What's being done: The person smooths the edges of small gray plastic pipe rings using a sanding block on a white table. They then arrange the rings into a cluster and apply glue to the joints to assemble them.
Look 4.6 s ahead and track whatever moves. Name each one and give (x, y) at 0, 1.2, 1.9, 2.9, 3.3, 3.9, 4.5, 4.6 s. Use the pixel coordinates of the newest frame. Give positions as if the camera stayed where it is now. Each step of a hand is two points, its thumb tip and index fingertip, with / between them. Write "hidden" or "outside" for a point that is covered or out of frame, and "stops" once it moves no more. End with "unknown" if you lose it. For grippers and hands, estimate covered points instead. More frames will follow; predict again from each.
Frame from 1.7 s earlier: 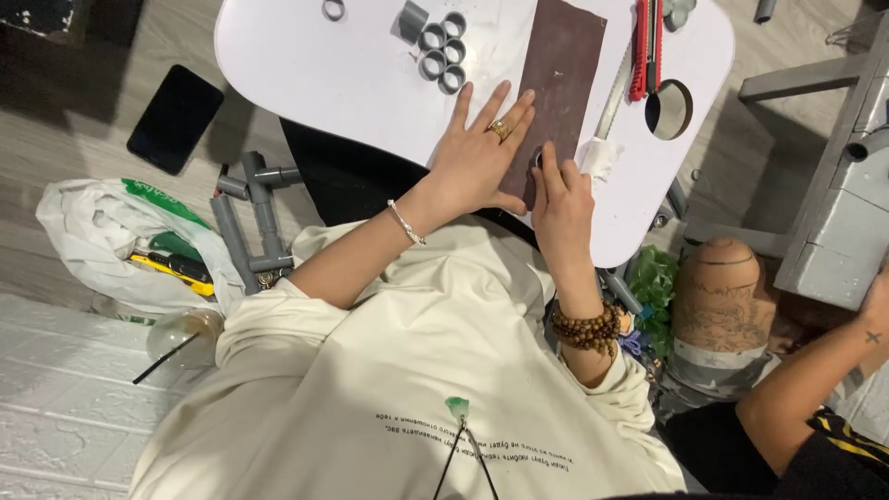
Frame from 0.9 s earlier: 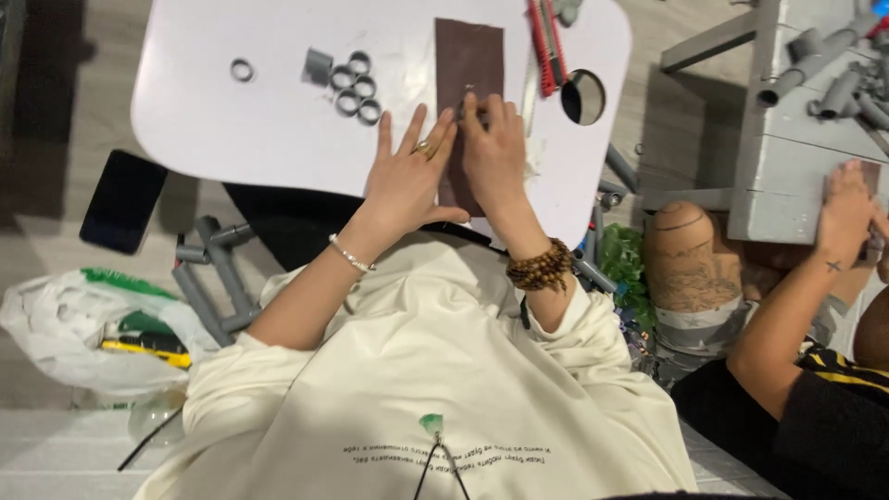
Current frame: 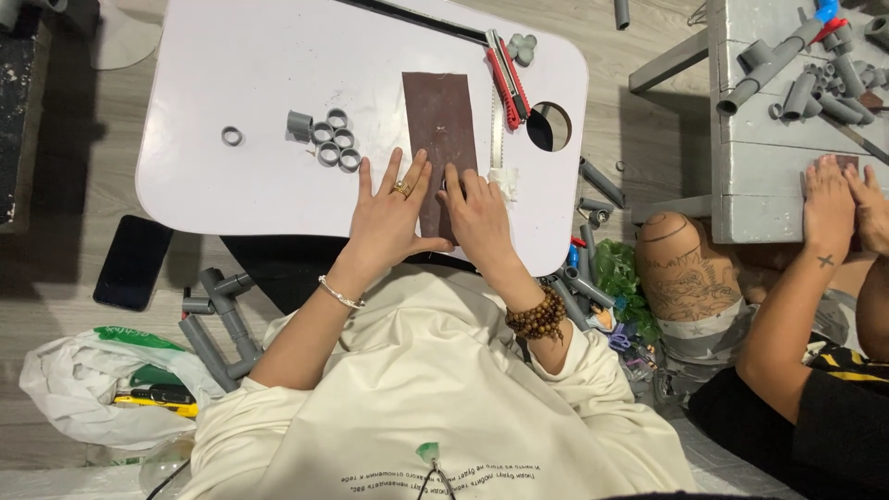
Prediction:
small gray plastic pipe ring: (449, 182) (445, 169) (455, 198) (452, 204) (452, 195) (451, 171) hidden hidden
right hand: (438, 189)/(448, 163) (444, 176)/(444, 148) (452, 211)/(455, 181) (455, 213)/(442, 196) (456, 205)/(442, 187) (448, 174)/(437, 157) (455, 214)/(436, 197) (453, 201)/(431, 182)

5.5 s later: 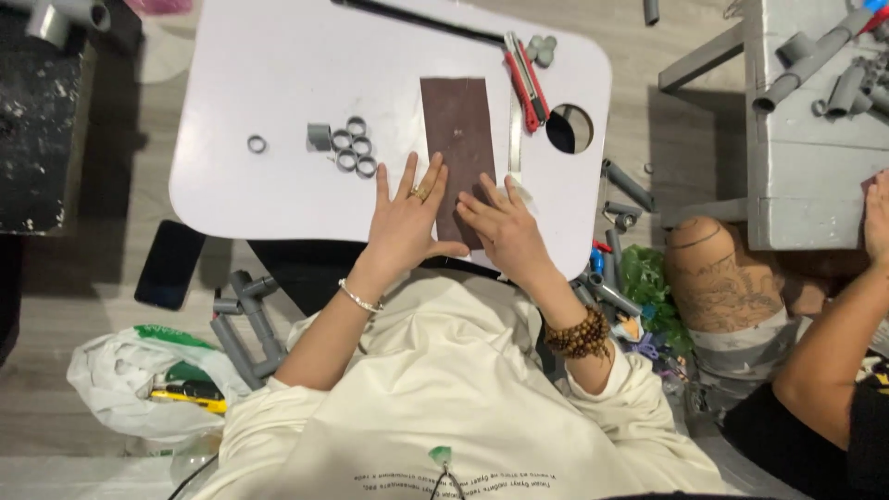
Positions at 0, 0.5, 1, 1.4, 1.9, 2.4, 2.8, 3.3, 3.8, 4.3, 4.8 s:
small gray plastic pipe ring: hidden (466, 211) (465, 214) (469, 215) (476, 203) (468, 197) (468, 203) (480, 207) (479, 190) (473, 181) (485, 217)
right hand: (472, 222)/(455, 204) (483, 225)/(479, 206) (460, 223)/(458, 204) (456, 225)/(456, 204) (464, 219)/(459, 196) (460, 211)/(446, 188) (458, 221)/(447, 196) (468, 222)/(459, 199) (471, 203)/(462, 181) (461, 193)/(458, 173) (473, 229)/(475, 203)

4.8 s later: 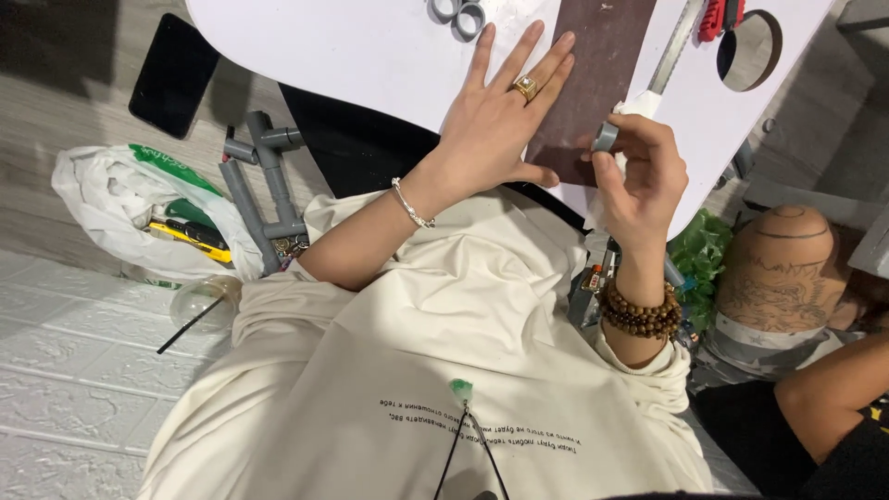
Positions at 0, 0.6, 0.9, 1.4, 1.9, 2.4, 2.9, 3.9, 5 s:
small gray plastic pipe ring: (604, 137) (622, 156) (626, 140) (586, 116) (575, 123) (585, 118) (604, 142) (643, 150) (598, 130)
right hand: (594, 151)/(616, 119) (629, 166)/(627, 134) (631, 152)/(632, 123) (586, 133)/(592, 100) (569, 139)/(582, 109) (587, 133)/(591, 109) (607, 154)/(610, 139) (651, 147)/(630, 136) (582, 137)/(602, 115)

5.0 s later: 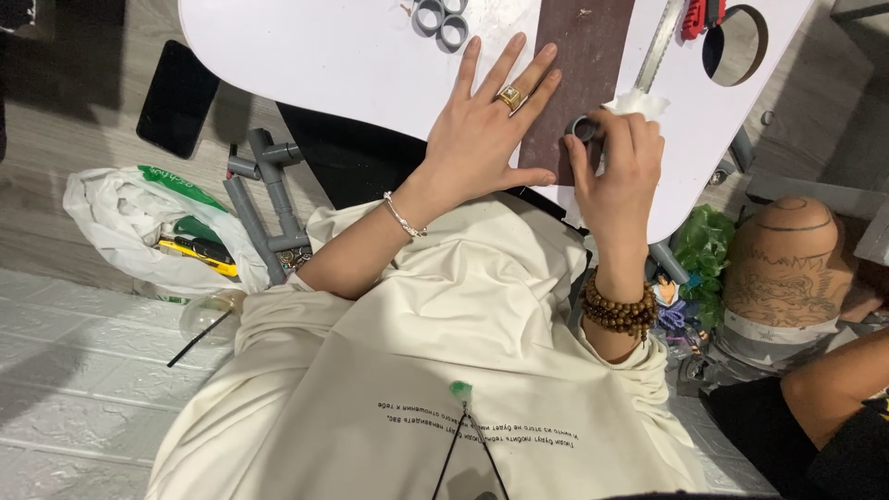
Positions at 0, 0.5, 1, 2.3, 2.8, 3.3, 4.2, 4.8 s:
small gray plastic pipe ring: (585, 131) (585, 90) (603, 50) (596, 32) outside outside outside outside
left hand: (555, 178)/(556, 69) (553, 178)/(557, 68) (556, 181)/(555, 63) (558, 87)/outside (548, 84)/outside (539, 80)/outside (573, 7)/outside outside
right hand: (569, 139)/(587, 116) (572, 100)/(586, 79) (587, 57)/(607, 48) (579, 49)/(602, 32) outside outside outside outside

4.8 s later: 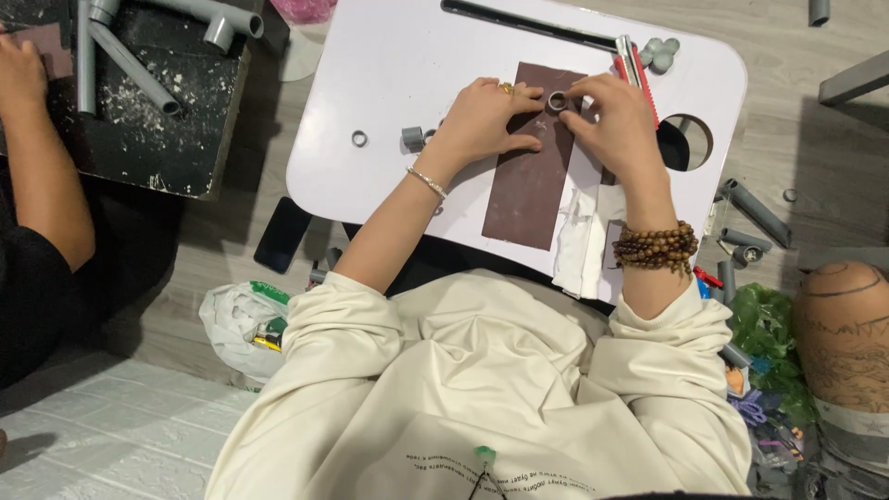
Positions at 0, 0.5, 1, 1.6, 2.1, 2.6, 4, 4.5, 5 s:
left hand: (539, 149)/(539, 104) (540, 146)/(540, 102) (541, 144)/(541, 100) (539, 143)/(539, 97) (538, 144)/(538, 82) (538, 147)/(536, 74) (538, 154)/(535, 74) stops
right hand: (566, 114)/(569, 99) (573, 111)/(567, 90) (568, 110)/(561, 91) (564, 108)/(576, 89) (554, 116)/(565, 99) (548, 109)/(561, 92) (546, 105)/(559, 94) (544, 110)/(556, 99) (555, 113)/(569, 94)

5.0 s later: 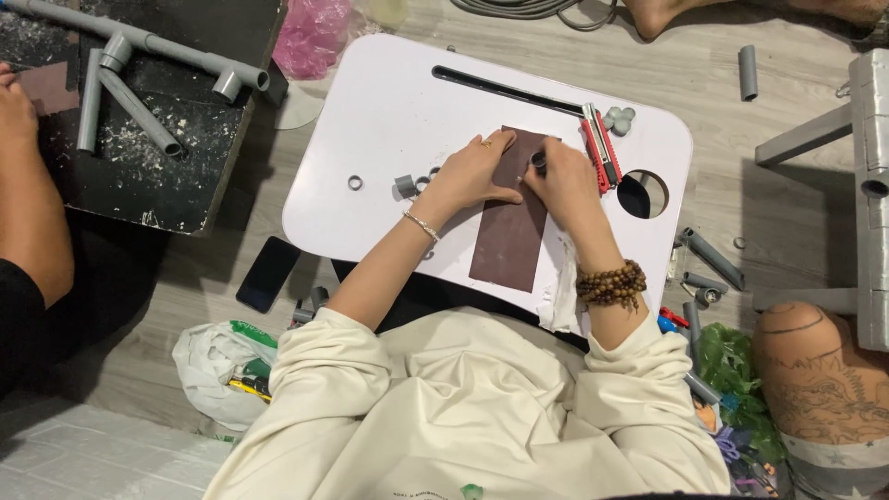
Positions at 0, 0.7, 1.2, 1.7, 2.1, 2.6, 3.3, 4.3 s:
small gray plastic pipe ring: (539, 160) (536, 160) (525, 159) (529, 169) (536, 162) (530, 153) (523, 154) (526, 147)
right hand: (534, 169)/(544, 154) (533, 170)/(542, 153) (522, 170)/(531, 153) (525, 177)/(534, 164) (532, 171)/(542, 157) (526, 160)/(537, 150) (520, 160)/(532, 150) (521, 152)/(536, 144)

